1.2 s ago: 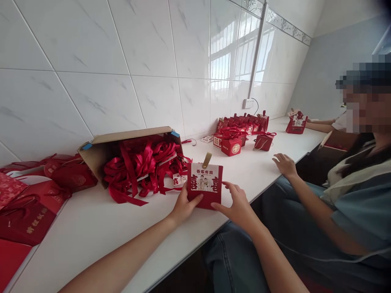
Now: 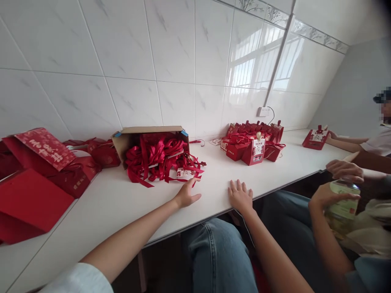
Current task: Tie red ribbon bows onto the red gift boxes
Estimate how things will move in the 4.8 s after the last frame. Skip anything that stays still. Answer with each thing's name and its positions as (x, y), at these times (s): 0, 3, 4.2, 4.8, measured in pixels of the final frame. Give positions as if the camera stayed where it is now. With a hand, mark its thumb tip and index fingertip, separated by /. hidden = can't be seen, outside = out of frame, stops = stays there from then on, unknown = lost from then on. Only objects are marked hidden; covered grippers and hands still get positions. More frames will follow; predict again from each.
left hand: (200, 196)/(201, 181) outside outside outside
right hand: (230, 188)/(232, 181) (216, 197)/(221, 186) stops

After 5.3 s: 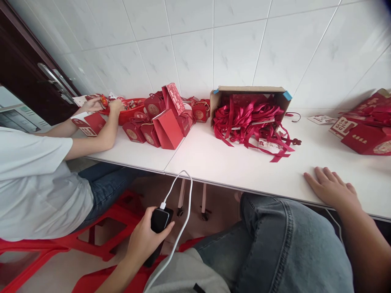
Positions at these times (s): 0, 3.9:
left hand: (169, 221)/(159, 214) (172, 120)/(162, 119)

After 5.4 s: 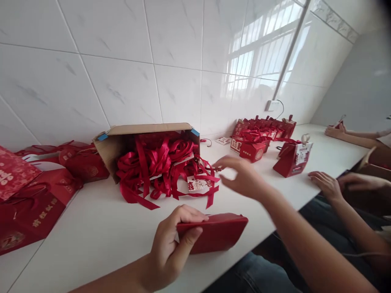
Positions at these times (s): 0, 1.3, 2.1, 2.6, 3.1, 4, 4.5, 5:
plain red tapered gift box: (214, 233) (200, 233) (205, 243) (206, 242) (206, 237) (198, 229) stops
white illustrated wedding card: (199, 185) (219, 217) (208, 216) (205, 217) (205, 217) (205, 220) (207, 221) (204, 219)
left hand: (197, 230)/(203, 225) (184, 202)/(186, 195) (195, 211)/(193, 193) (194, 213)/(194, 205) (195, 213)/(195, 199) (191, 210)/(191, 211) (192, 209)/(191, 209) (192, 208)/(191, 205)

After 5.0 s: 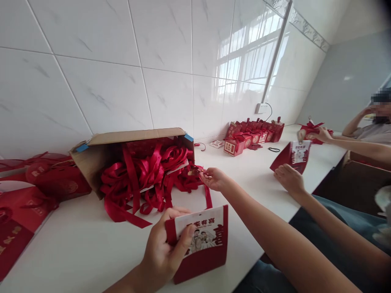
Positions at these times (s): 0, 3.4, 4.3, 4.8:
short red ribbon loop with gold stud: (200, 173) (205, 236) (209, 203) (209, 199)
right hand: (205, 164)/(202, 166) (241, 261)/(236, 236) (228, 219)/(235, 209) (226, 212)/(232, 208)

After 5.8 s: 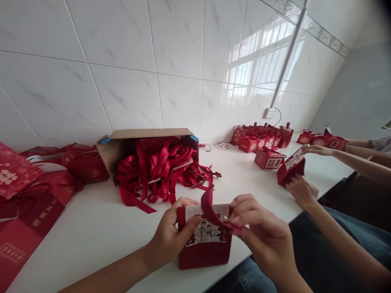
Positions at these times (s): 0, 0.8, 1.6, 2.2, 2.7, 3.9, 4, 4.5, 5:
plain red tapered gift box: (205, 242) (196, 243) (197, 231) (203, 227) (199, 234) (213, 232) (215, 233) (208, 240) (239, 187)
white illustrated wedding card: (206, 227) (199, 229) (197, 229) (203, 229) (201, 231) (217, 230) (218, 231) (210, 230) (241, 178)
short red ribbon loop with gold stud: (211, 208) (185, 210) (181, 229) (178, 238) (177, 250) (185, 237) (184, 241) (195, 222) (240, 161)
left hand: (199, 216)/(198, 214) (197, 220)/(200, 216) (180, 207)/(186, 200) (190, 231)/(197, 243) (190, 255)/(196, 256) (196, 238)/(193, 228) (197, 240)/(191, 231) (193, 228)/(199, 199) (188, 209)/(181, 178)
right hand: (230, 225)/(230, 224) (209, 218)/(206, 218) (212, 239)/(218, 249) (210, 245)/(219, 254) (207, 248)/(215, 253) (211, 240)/(214, 245) (211, 242)/(215, 248) (209, 238)/(220, 196) (242, 197)/(251, 182)

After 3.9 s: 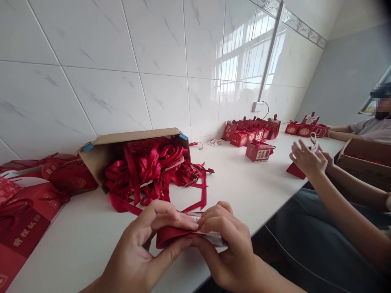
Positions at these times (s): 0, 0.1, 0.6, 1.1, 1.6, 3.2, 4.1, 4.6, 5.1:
plain red tapered gift box: (194, 228) (195, 228) (194, 236) (231, 181) (249, 151) stops
white illustrated wedding card: (199, 225) (199, 226) (197, 226) (233, 172) (250, 143) stops
short red ribbon loop with gold stud: (173, 236) (172, 240) (185, 220) (230, 156) hidden hidden hidden hidden hidden
long red satin ribbon: hidden hidden hidden (184, 202) (191, 206) (239, 246) (227, 235) (227, 236) (224, 240)
red gift box with rounded flaps: outside outside outside outside outside outside (187, 258) (184, 263) (182, 265)
left hand: (186, 235)/(181, 226) (186, 237)/(178, 230) (184, 226)/(187, 197) (178, 208)/(168, 178) (178, 209)/(179, 214) (30, 268)/(8, 224) (172, 275)/(189, 216) (172, 283)/(189, 218) (171, 285)/(188, 219)
right hand: (199, 235)/(202, 240) (200, 237)/(203, 243) (200, 234)/(208, 192) (234, 191)/(242, 175) (237, 192)/(235, 189) (267, 183)/(261, 171) (242, 235)/(237, 233) (243, 245)/(238, 243) (243, 256)/(234, 252)

